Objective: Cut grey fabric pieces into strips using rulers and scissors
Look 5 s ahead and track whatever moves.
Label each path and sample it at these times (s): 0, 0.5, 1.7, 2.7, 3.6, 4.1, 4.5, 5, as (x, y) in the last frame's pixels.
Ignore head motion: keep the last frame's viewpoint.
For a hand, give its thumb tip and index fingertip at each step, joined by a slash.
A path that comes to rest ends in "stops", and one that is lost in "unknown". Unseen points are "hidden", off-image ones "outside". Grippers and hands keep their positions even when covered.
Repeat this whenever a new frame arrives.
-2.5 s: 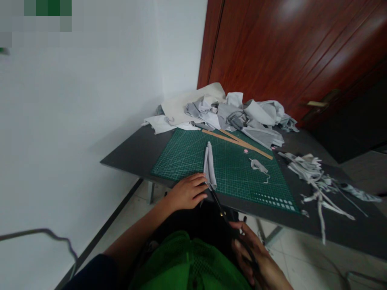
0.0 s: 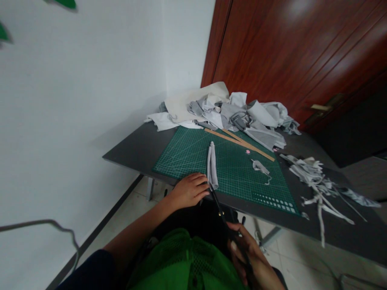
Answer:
left hand: (209, 193)/(210, 189) (209, 194)/(211, 190) (208, 192)/(214, 177) (206, 195)/(208, 184) (203, 196)/(208, 189) stops

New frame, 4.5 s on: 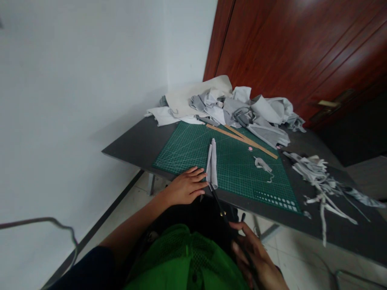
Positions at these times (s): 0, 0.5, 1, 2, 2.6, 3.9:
black tailor's scissors: (226, 220) (224, 215) (223, 215) (221, 211) (227, 210) (224, 197)
left hand: (204, 192)/(209, 185) (204, 192)/(209, 185) (204, 192)/(208, 185) (204, 192)/(208, 185) (203, 192)/(208, 183) (209, 167)/(222, 165)
right hand: (233, 239)/(229, 226) (228, 233)/(225, 221) (227, 234)/(224, 221) (225, 228)/(223, 216) (238, 231)/(231, 218) (231, 207)/(224, 204)

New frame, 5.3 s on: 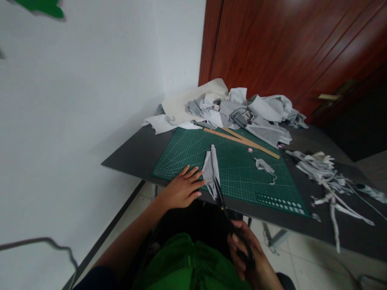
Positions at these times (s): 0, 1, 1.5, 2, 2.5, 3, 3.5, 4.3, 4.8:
black tailor's scissors: (226, 213) (221, 219) (217, 213) (215, 213) (215, 214) (216, 213) (215, 208) (215, 207) (220, 196)
right hand: (233, 233)/(229, 226) (228, 239)/(227, 232) (220, 231)/(219, 225) (217, 231)/(217, 226) (216, 233)/(217, 227) (218, 234)/(218, 225) (218, 223)/(219, 218) (218, 222)/(220, 215) (227, 204)/(225, 205)

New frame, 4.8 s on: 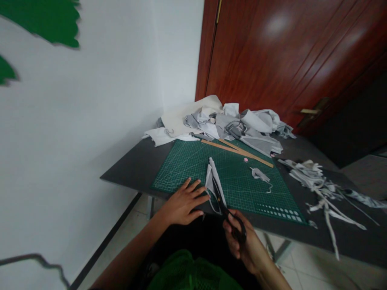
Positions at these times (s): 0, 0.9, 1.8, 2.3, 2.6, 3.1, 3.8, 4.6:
black tailor's scissors: (222, 206) (228, 220) (230, 229) (227, 231) (222, 223) stops
curled grey fabric piece: (213, 181) (220, 187) (216, 189) (214, 191) stops
left hand: (202, 214)/(211, 198) (228, 200)/(228, 182) (202, 208)/(207, 195) (200, 210)/(207, 197) (198, 212)/(206, 196) (198, 213)/(204, 195) (198, 215)/(204, 195) (200, 218)/(204, 195)
right hand: (229, 214)/(227, 216) (237, 233)/(229, 229) (242, 252)/(238, 245) (237, 250)/(235, 247) (231, 240)/(230, 234) (231, 240)/(230, 233) (232, 243)/(231, 237) (232, 243)/(230, 234)

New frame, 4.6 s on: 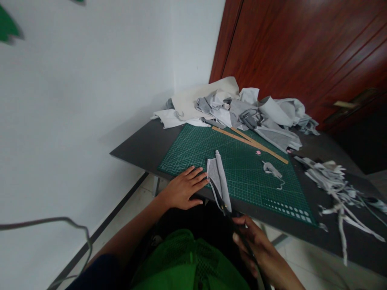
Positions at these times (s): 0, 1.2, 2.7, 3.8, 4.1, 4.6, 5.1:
black tailor's scissors: (226, 213) (242, 205) (240, 224) (232, 211) stops
curled grey fabric piece: (218, 179) (232, 182) (229, 183) (227, 182) (227, 182) (227, 182) hidden
left hand: (203, 203)/(210, 182) (233, 184)/(223, 183) (215, 198)/(218, 182) (213, 198)/(216, 177) stops
right hand: (235, 231)/(232, 222) (252, 219)/(245, 219) (252, 246)/(248, 241) (235, 228)/(235, 224) (236, 227)/(235, 224) stops

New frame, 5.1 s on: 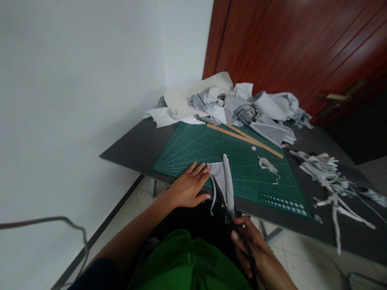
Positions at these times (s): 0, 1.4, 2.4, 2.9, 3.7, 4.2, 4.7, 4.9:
black tailor's scissors: (227, 211) (225, 206) (224, 204) (222, 201) (223, 196) (223, 195) (221, 192) (221, 192)
right hand: (232, 229)/(233, 225) (230, 220)/(230, 218) (227, 219)/(228, 214) (227, 211)/(228, 209) (226, 208)/(227, 206) (225, 208)/(227, 205) (224, 202)/(228, 200) (223, 203)/(227, 200)

